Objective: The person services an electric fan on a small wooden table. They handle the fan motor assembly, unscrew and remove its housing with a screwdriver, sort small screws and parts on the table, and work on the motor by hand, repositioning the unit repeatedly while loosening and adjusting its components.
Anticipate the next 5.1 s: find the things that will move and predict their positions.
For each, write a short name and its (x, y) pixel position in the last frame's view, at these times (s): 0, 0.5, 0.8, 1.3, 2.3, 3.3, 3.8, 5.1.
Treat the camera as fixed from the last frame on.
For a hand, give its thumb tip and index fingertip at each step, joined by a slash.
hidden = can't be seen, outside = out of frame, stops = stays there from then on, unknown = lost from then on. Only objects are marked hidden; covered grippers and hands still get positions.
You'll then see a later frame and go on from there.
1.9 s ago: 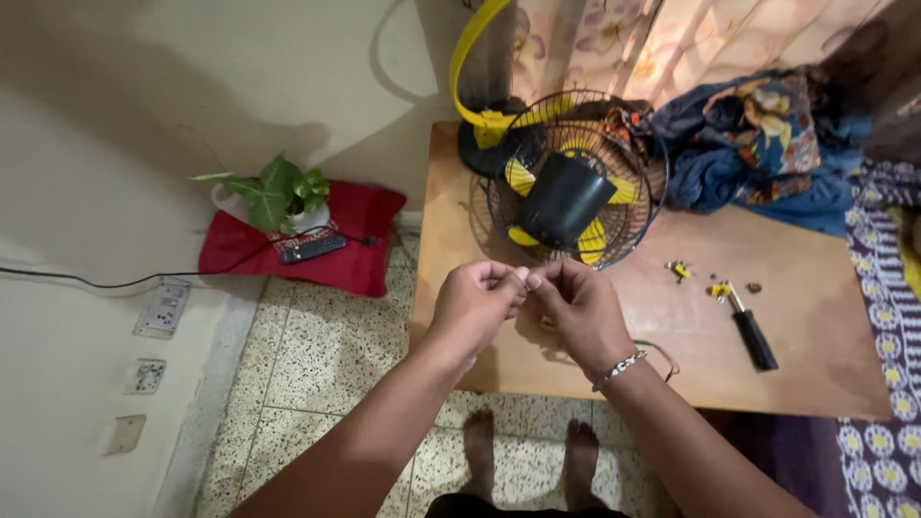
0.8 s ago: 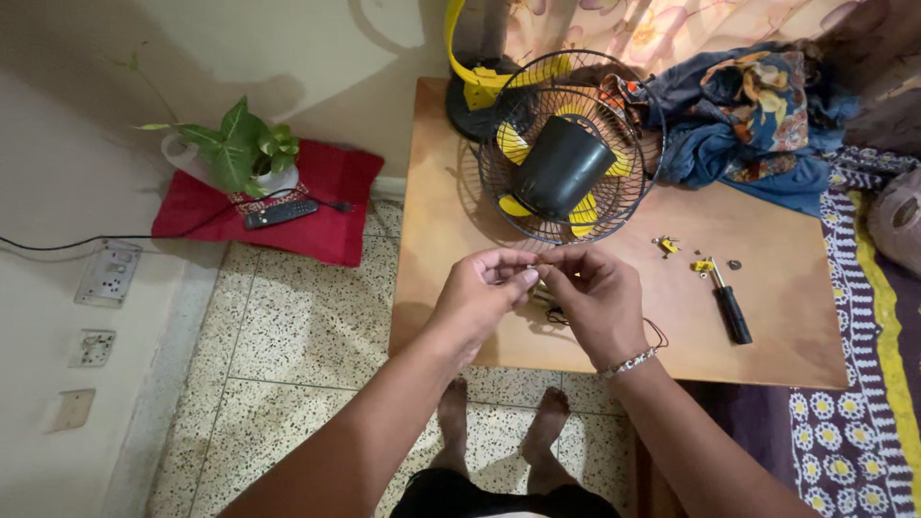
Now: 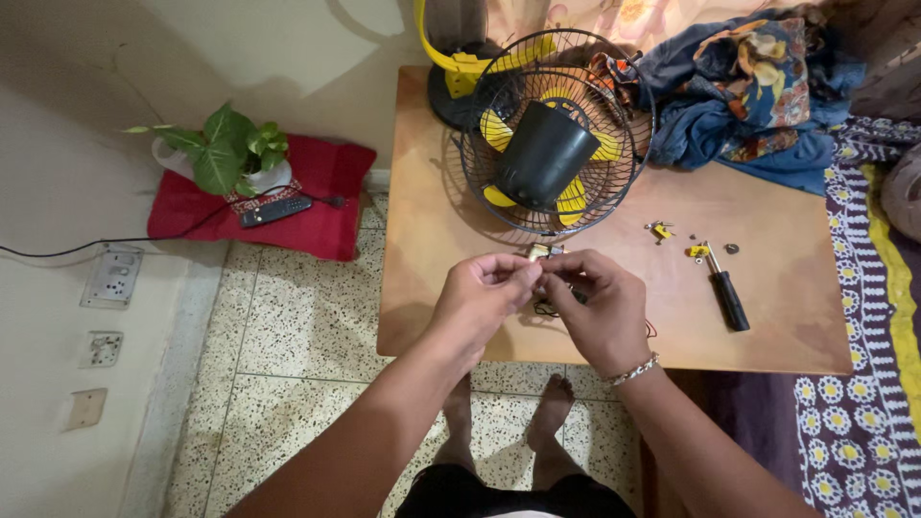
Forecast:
small metal screw: (541, 263) (591, 251) hidden hidden hidden hidden hidden hidden
left hand: (531, 267)/(533, 269) (533, 252)/(526, 245) (540, 236)/(538, 232) (540, 252)/(548, 249) (532, 253)/(546, 252) (526, 250)/(531, 243) (530, 243)/(528, 241) (563, 281)/(542, 259)
right hand: (546, 278)/(546, 266) (597, 252)/(598, 247) (583, 264)/(584, 264) (577, 257)/(580, 258) (572, 256)/(572, 242) (555, 273)/(559, 257) (552, 271)/(560, 258) (562, 278)/(555, 263)

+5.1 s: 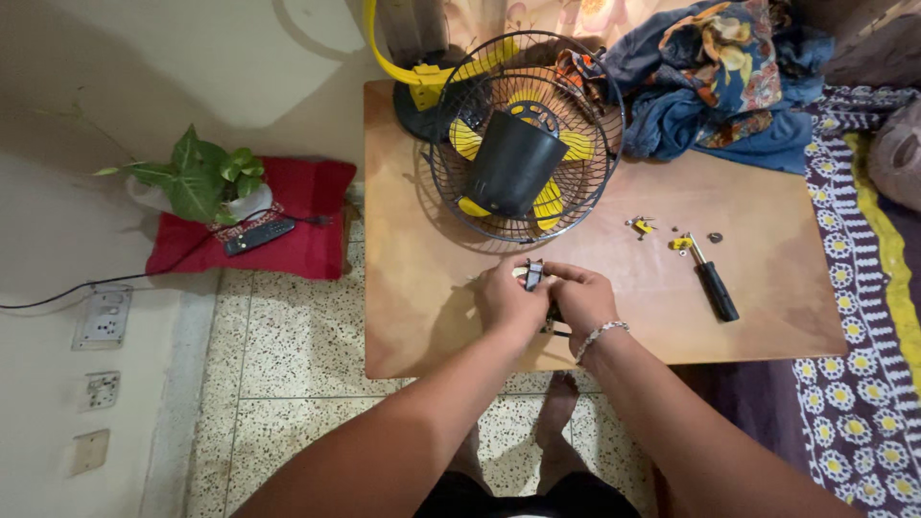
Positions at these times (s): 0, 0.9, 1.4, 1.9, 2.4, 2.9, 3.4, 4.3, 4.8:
brass fan motor with green wire: (535, 285) (536, 291) (536, 290) (527, 302) (528, 293) (523, 286) (518, 292) (485, 192) (351, 178)
black-handled screwdriver: (712, 283) (712, 283) (712, 283) (712, 283) (712, 283) (712, 283) (712, 283) (647, 151) (409, 206)
left hand: (548, 286)/(525, 265) (553, 297)/(519, 259) (549, 293)/(520, 264) (532, 272)/(517, 268) (546, 291)/(513, 264) (544, 285)/(511, 267) (539, 290)/(505, 264) (476, 193)/(438, 161) (352, 173)/(304, 144)
right hand: (547, 282)/(540, 267) (552, 284)/(537, 273) (559, 269)/(535, 275) (553, 273)/(538, 277) (556, 268)/(532, 277) (547, 268)/(521, 278) (562, 273)/(539, 273) (638, 167)/(646, 134) (435, 194)/(428, 147)

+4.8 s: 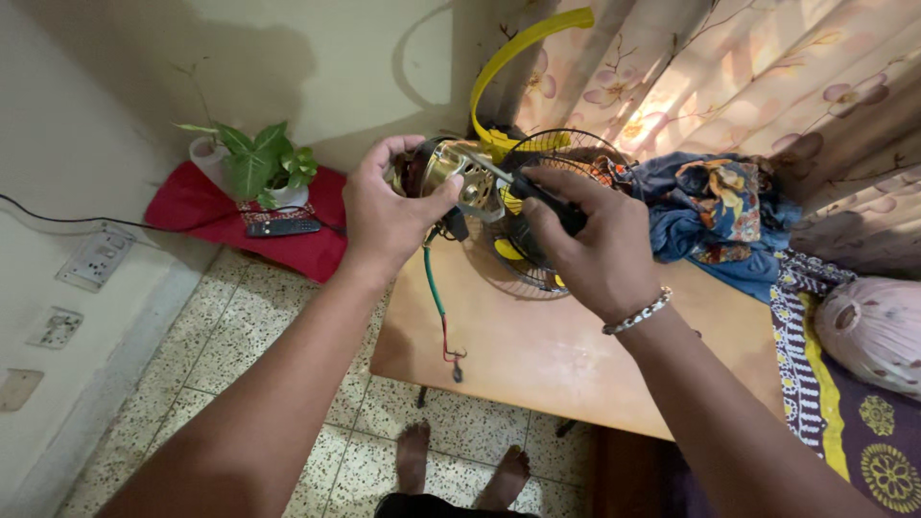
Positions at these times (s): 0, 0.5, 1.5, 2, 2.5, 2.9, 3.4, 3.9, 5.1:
brass fan motor with green wire: (452, 181) (446, 183) (478, 193) (495, 194) (497, 183) (529, 249) (572, 343) (571, 347) (565, 362)
black-handled screwdriver: (532, 194) (504, 200) (533, 223) (543, 223) (539, 209) (602, 257) (602, 326) (602, 319) (594, 338)
left hand: (457, 177)/(425, 146) (459, 182)/(430, 151) (493, 197)/(460, 154) (511, 205)/(481, 149) (514, 192)/(490, 129) (543, 254)/(519, 210) (593, 343)/(569, 319) (577, 331)/(570, 315) (572, 327)/(552, 313)
right hand: (531, 202)/(534, 170) (498, 213)/(502, 178) (544, 206)/(531, 224) (551, 213)/(535, 237) (540, 218)/(529, 235) (566, 256)/(587, 263) (582, 330)/(595, 331) (581, 325)/(586, 331) (575, 344)/(583, 345)

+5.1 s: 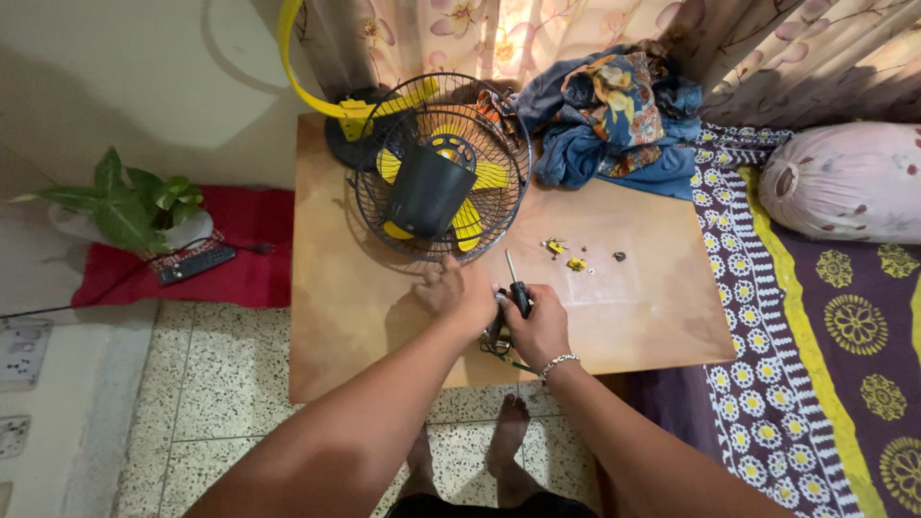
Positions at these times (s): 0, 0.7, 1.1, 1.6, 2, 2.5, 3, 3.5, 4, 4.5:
black-handled screwdriver: (518, 292) (517, 294) (515, 294) (514, 293) (513, 291) (514, 293) (513, 291) (523, 294) (528, 303) (529, 310)
left hand: (494, 287)/(472, 278) (487, 295)/(482, 296) (495, 305)/(476, 283) (483, 299)/(468, 288) (484, 286)/(470, 291) (485, 287)/(477, 291) (495, 294)/(483, 298) (493, 299)/(489, 293) (502, 304)/(488, 290) (516, 322)/(483, 288)

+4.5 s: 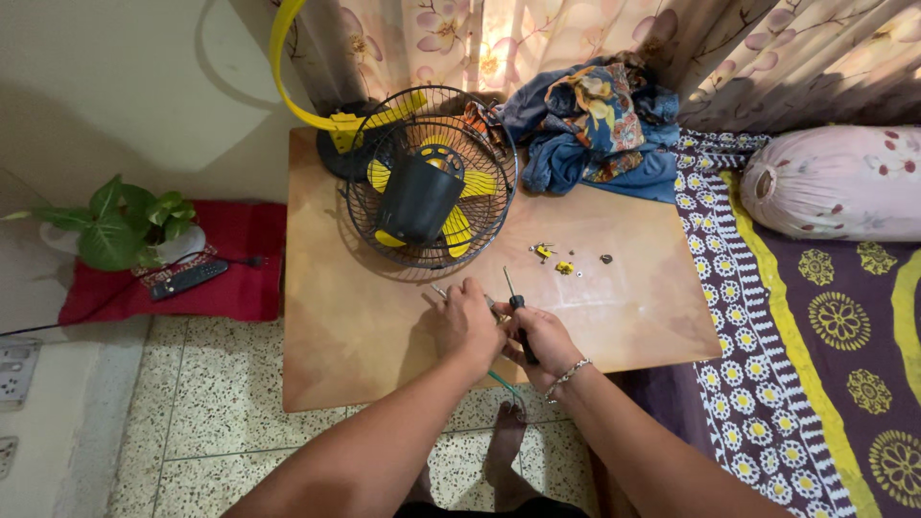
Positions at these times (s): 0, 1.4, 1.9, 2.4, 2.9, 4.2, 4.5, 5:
brass fan motor with green wire: (497, 321) (476, 322) (476, 323) (413, 325) (252, 168) (211, 150) (220, 146) (214, 134)
black-handled screwdriver: (520, 314) (498, 319) (495, 318) (442, 309) (297, 140) (285, 182) (300, 172) (301, 191)
left hand: (507, 325)/(474, 293) (480, 324)/(461, 298) (481, 321)/(458, 295) (436, 327)/(406, 304) (266, 165)/(212, 140) (253, 158)/(165, 104) (259, 160)/(178, 109) (253, 152)/(167, 92)
right hand: (511, 313)/(497, 309) (489, 330)/(482, 318) (486, 328)/(475, 316) (439, 334)/(431, 316) (281, 178)/(277, 125) (296, 175)/(283, 178) (302, 196)/(317, 168) (309, 174)/(306, 205)

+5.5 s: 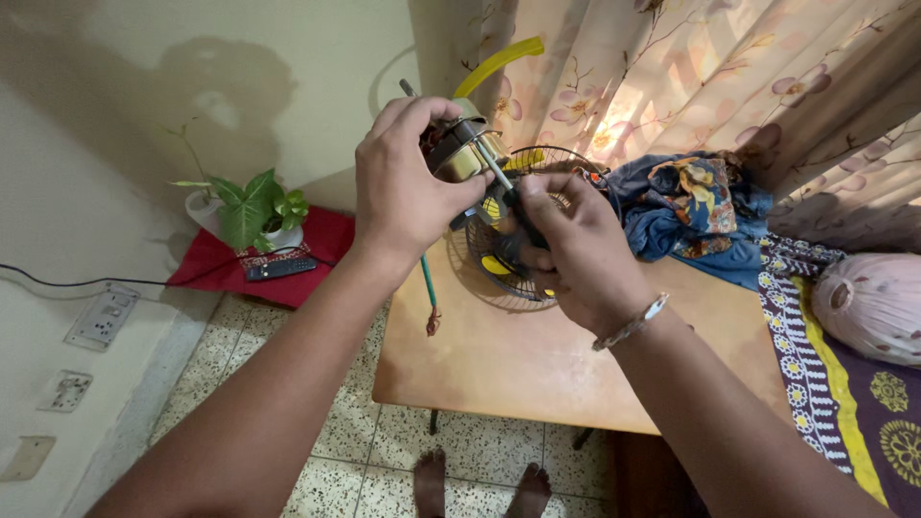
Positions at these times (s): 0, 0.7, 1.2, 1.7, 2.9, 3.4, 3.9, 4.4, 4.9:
brass fan motor with green wire: (460, 148) (474, 140) (476, 134) (508, 211) (578, 359) (570, 367) (567, 364) (570, 364) (584, 360)
black-handled screwdriver: (515, 201) (525, 192) (521, 192) (563, 241) (605, 333) (605, 339) (602, 336) (604, 341) (625, 368)
left hand: (482, 173)/(452, 114) (493, 166)/(462, 107) (493, 156)/(471, 99) (528, 224)/(504, 180) (583, 351)/(573, 329) (566, 340)/(560, 341) (566, 335)/(547, 334) (572, 335)/(563, 338) (603, 367)/(564, 335)
right hand: (529, 183)/(524, 191) (512, 208)/(532, 186) (536, 184)/(511, 203) (548, 251)/(570, 228) (588, 341)/(592, 346) (590, 346)/(593, 347) (586, 343)/(589, 347) (586, 346)/(590, 349) (600, 356)/(586, 347)

